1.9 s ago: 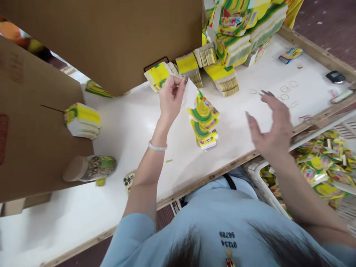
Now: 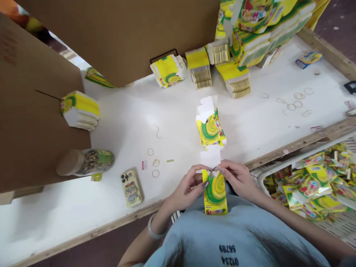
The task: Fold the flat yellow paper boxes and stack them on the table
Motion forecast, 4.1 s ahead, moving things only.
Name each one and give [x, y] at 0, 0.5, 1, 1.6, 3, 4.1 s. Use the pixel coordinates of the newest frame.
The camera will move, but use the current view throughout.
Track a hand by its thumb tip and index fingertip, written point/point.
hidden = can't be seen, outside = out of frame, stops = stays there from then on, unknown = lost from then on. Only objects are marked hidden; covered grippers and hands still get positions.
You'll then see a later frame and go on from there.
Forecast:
yellow paper box: [210, 126] [210, 126] [210, 126] [209, 116] [215, 159] [222, 191]
left hand: [206, 182]/[210, 170] [208, 176]/[214, 170] [211, 175]/[210, 151] [207, 93]/[200, 98] [207, 162]/[199, 138] [208, 180]/[218, 166]
right hand: [217, 169]/[215, 175] [219, 194]/[212, 169] [225, 181]/[213, 173] [314, 146]/[332, 128] [222, 151]/[224, 138] [227, 198]/[220, 179]

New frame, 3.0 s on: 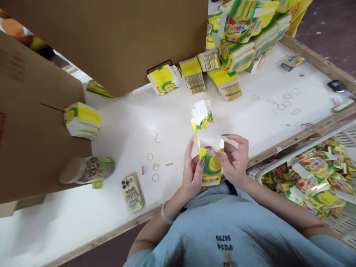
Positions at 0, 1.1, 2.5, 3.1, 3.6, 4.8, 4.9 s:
yellow paper box: [211, 159] [220, 190] hidden hidden hidden hidden hidden
yellow paper box: [202, 120] [202, 120] [210, 114] [219, 104] [216, 126] [238, 235] [239, 234]
left hand: [203, 162]/[195, 141] [204, 179]/[214, 167] [196, 97]/[196, 93] [200, 117]/[199, 91] [209, 145]/[212, 124] [226, 213]/[214, 177] [223, 211]/[224, 178]
right hand: [216, 151]/[218, 139] [223, 196]/[216, 178] [258, 136]/[259, 120] [215, 114]/[213, 99] [226, 123]/[209, 115] [238, 207]/[232, 193] [239, 230]/[231, 204]

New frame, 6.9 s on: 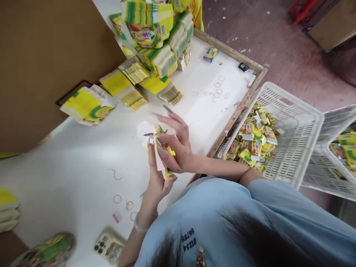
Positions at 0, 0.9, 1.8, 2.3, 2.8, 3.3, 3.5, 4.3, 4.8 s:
yellow paper box: [164, 152] [182, 173] [185, 178] hidden hidden hidden hidden hidden hidden
yellow paper box: hidden [144, 154] [144, 154] [161, 148] [153, 136] [166, 151] [162, 157] [177, 185] [177, 191]
left hand: [176, 179]/[150, 144] [165, 193]/[155, 175] [161, 180]/[154, 160] [152, 131]/[138, 124] [122, 135]/[134, 140] [189, 183]/[167, 143] [177, 179]/[173, 147] [173, 182]/[172, 173] [169, 182]/[169, 166]
right hand: [152, 146]/[146, 138] [172, 178]/[168, 174] [175, 184]/[160, 170] unknown

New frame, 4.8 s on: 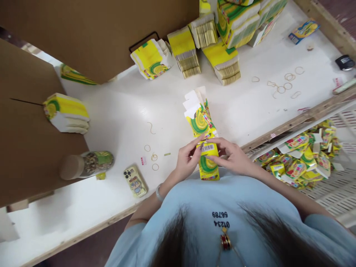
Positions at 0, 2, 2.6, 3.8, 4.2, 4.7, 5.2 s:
yellow paper box: [199, 119] [216, 117] [212, 138] [210, 159] [241, 151] hidden hidden
yellow paper box: hidden [195, 112] [195, 112] [195, 112] [195, 112] [207, 105] [228, 108]
left hand: [202, 149]/[206, 136] [211, 136]/[216, 113] [202, 138]/[194, 117] [202, 149]/[204, 142] [201, 121]/[194, 106] [193, 87]/[190, 92] [211, 142]/[201, 101]
right hand: [210, 158]/[204, 144] [225, 112]/[214, 103] [218, 130]/[223, 115] [213, 157]/[204, 142] [253, 140]/[246, 133] [253, 116]/[267, 94] [222, 112]/[216, 97]

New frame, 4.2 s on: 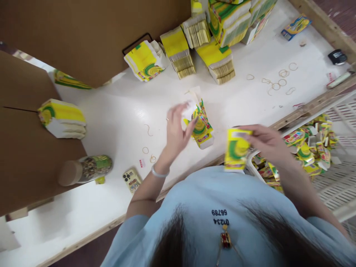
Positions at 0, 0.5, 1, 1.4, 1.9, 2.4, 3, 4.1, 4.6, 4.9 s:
yellow paper box: [198, 121] [199, 106] [214, 112] [212, 119] [204, 131] [201, 157] [201, 159] hidden hidden hidden
yellow paper box: hidden hidden [190, 107] [190, 107] [190, 107] [190, 107] [190, 107] [194, 110] [215, 117] [214, 125]
left hand: [197, 122]/[189, 107] [187, 88]/[185, 93] [206, 143]/[195, 103] [211, 146]/[207, 113] [202, 136]/[208, 123] [196, 149]/[195, 138] [193, 144]/[198, 134] [186, 90]/[184, 95] [210, 148]/[195, 102] [221, 158]/[212, 113]
right hand: [249, 139]/[242, 132] [248, 115]/[261, 92] [216, 113]/[209, 98] [218, 116]/[205, 104] [212, 119]/[207, 112] [207, 141]/[201, 143] [201, 158]/[194, 140] [256, 116]/[270, 93] [211, 118]/[208, 105] [215, 122]/[203, 107]

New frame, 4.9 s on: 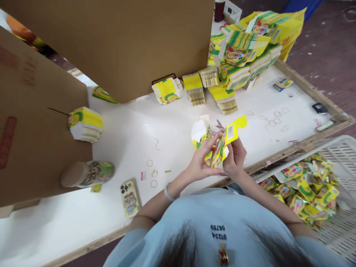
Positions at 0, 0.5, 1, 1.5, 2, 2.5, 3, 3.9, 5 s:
yellow paper box: [221, 145] [217, 150] [215, 154] [219, 175] [220, 185] [215, 179] [299, 187] hidden hidden
yellow paper box: [201, 137] [201, 137] [201, 137] [201, 137] [201, 137] [201, 137] [204, 140] [220, 140] [212, 179]
left hand: [225, 176]/[220, 136] [216, 167]/[215, 145] [211, 159]/[214, 149] [210, 174]/[210, 163] [207, 170]/[215, 168] [206, 167]/[209, 153] [203, 125]/[197, 121] [220, 166]/[221, 138] [201, 166]/[211, 157]
right hand: [222, 144]/[213, 131] [222, 147]/[213, 139] [222, 149]/[220, 144] [222, 166]/[216, 165] [223, 190]/[217, 171] [217, 177]/[209, 166] [299, 165]/[309, 151] [222, 139]/[212, 134] [218, 177]/[212, 165]

